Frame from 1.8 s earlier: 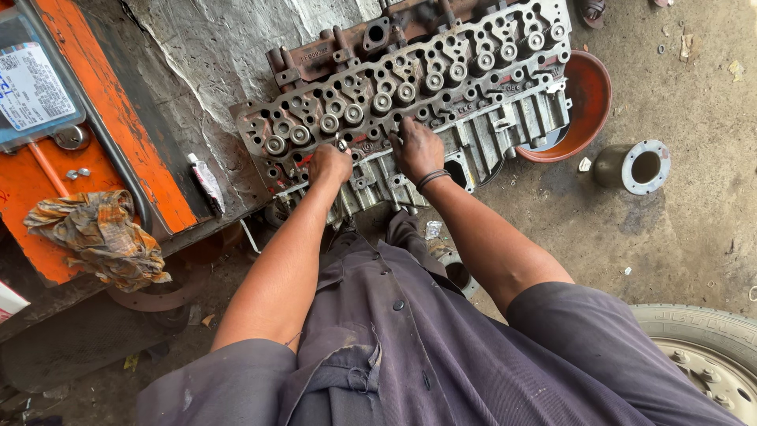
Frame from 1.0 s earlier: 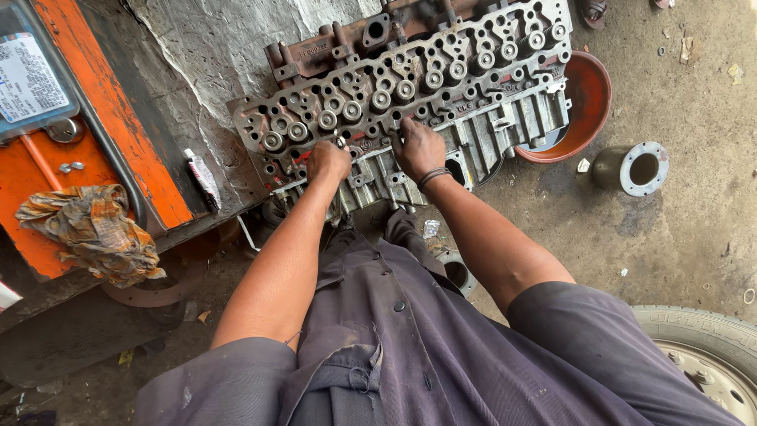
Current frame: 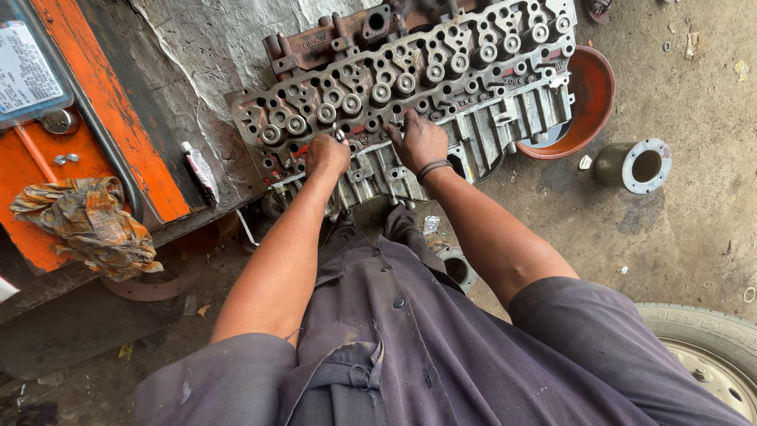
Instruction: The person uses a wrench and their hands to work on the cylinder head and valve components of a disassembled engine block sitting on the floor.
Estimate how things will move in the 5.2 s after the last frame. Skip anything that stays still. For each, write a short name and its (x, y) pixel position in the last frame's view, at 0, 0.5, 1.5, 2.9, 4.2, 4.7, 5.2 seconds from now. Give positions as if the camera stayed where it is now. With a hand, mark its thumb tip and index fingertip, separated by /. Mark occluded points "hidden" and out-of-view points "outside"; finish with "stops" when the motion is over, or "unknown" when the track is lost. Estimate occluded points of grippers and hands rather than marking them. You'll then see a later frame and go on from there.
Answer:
small steel nut: (397, 122) (395, 119) (393, 119) (395, 124) (396, 122) (396, 120) (407, 139)
right hand: (389, 125)/(408, 126) (390, 122)/(407, 129) (390, 120)/(402, 125) (384, 123)/(405, 129) (387, 121)/(403, 125) (388, 123)/(406, 127) (418, 142)/(414, 134)

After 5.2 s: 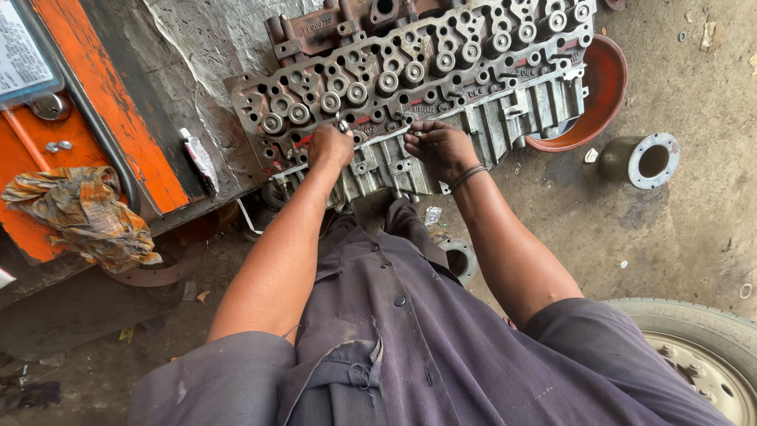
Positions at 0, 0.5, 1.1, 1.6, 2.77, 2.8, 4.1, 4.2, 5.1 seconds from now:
small steel nut: (415, 133) (413, 113) (404, 115) (405, 114) (410, 116) (409, 116) (405, 125) (404, 125) (411, 125)
right hand: (425, 136)/(423, 127) (414, 114)/(411, 114) (406, 118)/(406, 112) (401, 118)/(408, 117) (408, 117)/(419, 121) (408, 118)/(419, 120) (399, 127)/(408, 121) (399, 128)/(409, 123) (404, 128)/(416, 120)

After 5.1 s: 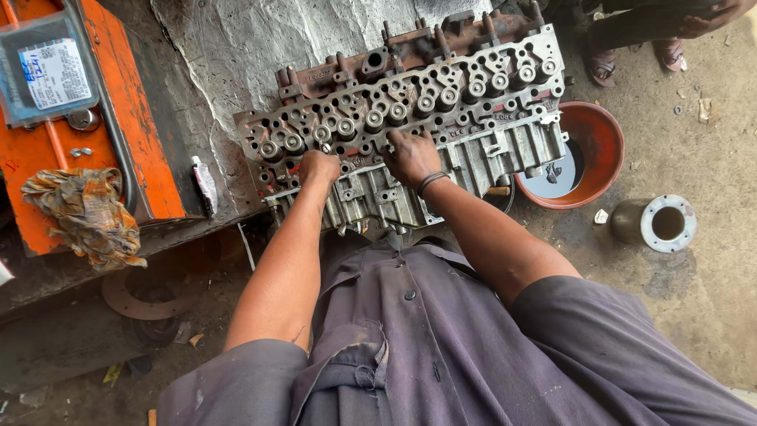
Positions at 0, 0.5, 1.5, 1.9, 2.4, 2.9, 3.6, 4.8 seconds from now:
long steel ring wrench: (325, 149) (387, 202) (432, 174) (425, 162) (418, 162) (426, 177) (407, 183) (436, 145)
second steel spanner: hidden (376, 167) (399, 174) (395, 175) (391, 178) (392, 190) (391, 189) (390, 183)
left hand: (332, 162)/(327, 169) (394, 174)/(393, 176) (396, 169)/(401, 162) (398, 166)/(401, 148) (397, 165)/(401, 146) (402, 167)/(407, 149) (399, 164)/(404, 149) (395, 164)/(398, 151)
right hand: (384, 149)/(396, 143) (392, 203)/(395, 194) (431, 169)/(437, 184) (420, 157)/(428, 169) (416, 158)/(423, 163) (428, 178)/(433, 191) (409, 184)/(402, 204) (435, 150)/(456, 145)

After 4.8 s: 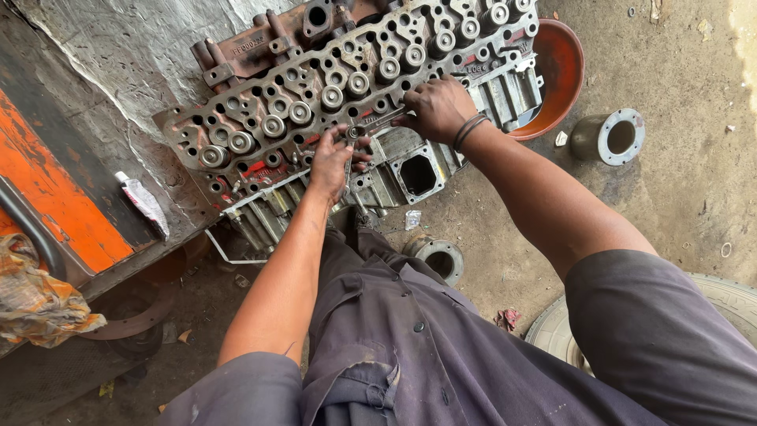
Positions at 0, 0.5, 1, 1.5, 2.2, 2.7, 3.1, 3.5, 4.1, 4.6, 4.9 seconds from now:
long steel ring wrench: (394, 117) (395, 119) (395, 120) (395, 132) (385, 172) (343, 156) (346, 90) (419, 119) (366, 179) (371, 116) (373, 78)
second steel spanner: (349, 168) (353, 168) (353, 171) (352, 167) (306, 193) (272, 206) (284, 223) hidden hidden hidden hidden
left hand: (350, 146)/(351, 128) (355, 141)/(359, 148) (356, 143)/(359, 157) (353, 143)/(356, 156) (318, 194)/(315, 201) (282, 207)/(280, 211) (289, 232)/(286, 222) (317, 198)/(323, 169) (300, 201)/(292, 194) (276, 207)/(274, 193) (298, 198)/(300, 178)
right hand: (393, 124)/(416, 113) (392, 129)/(423, 119) (395, 123)/(420, 117) (393, 134)/(420, 142) (385, 228)/(388, 204) (313, 204)/(321, 201) (304, 34)/(309, 9) (457, 107)/(463, 95) (372, 237)/(361, 227) (279, 66)/(284, 59) outside/(396, 3)

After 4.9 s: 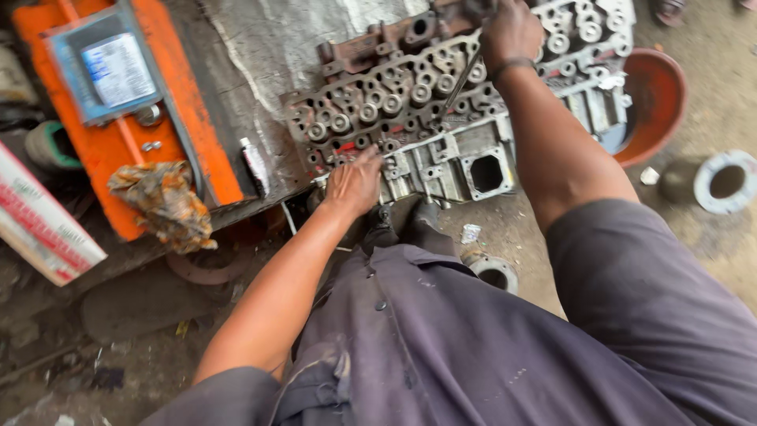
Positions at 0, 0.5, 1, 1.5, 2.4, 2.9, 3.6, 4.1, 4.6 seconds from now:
long steel ring wrench: (459, 85) (459, 170) (413, 158) (429, 164) (456, 174) (405, 148) (483, 144) (415, 173) (449, 90)
left hand: (372, 175)/(377, 159) (369, 170)/(385, 149) (363, 171)/(392, 145) (377, 181)/(383, 175) (422, 208)/(433, 197) (418, 208)/(429, 190) stops
right hand: (490, 11)/(495, 21) (482, 230)/(474, 205) (375, 209)/(370, 198) (375, 65)/(378, 60) (469, 243)/(463, 227) (356, 179)/(340, 159) (531, 145)/(537, 155) (390, 225)/(391, 214) (479, 28)/(479, 33)

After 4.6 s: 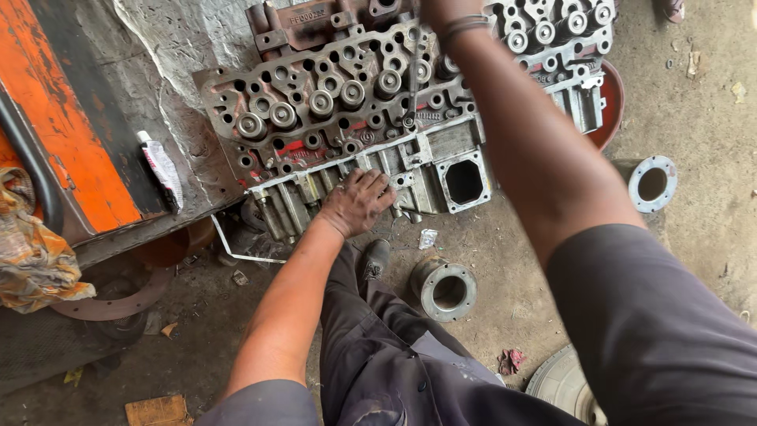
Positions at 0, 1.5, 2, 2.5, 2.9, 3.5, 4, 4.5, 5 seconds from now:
long steel ring wrench: (414, 73) (466, 117) (386, 170) (436, 83) (446, 167) (401, 181) (391, 172) (433, 152) (443, 115)
right hand: (448, 1)/(447, 7) (526, 93)/(531, 112) (360, 232)/(362, 225) outside/(465, 10) (474, 206)/(485, 217) (371, 256)/(390, 244) (388, 180)/(398, 180) (433, 148)/(434, 164) (437, 111)/(452, 113)

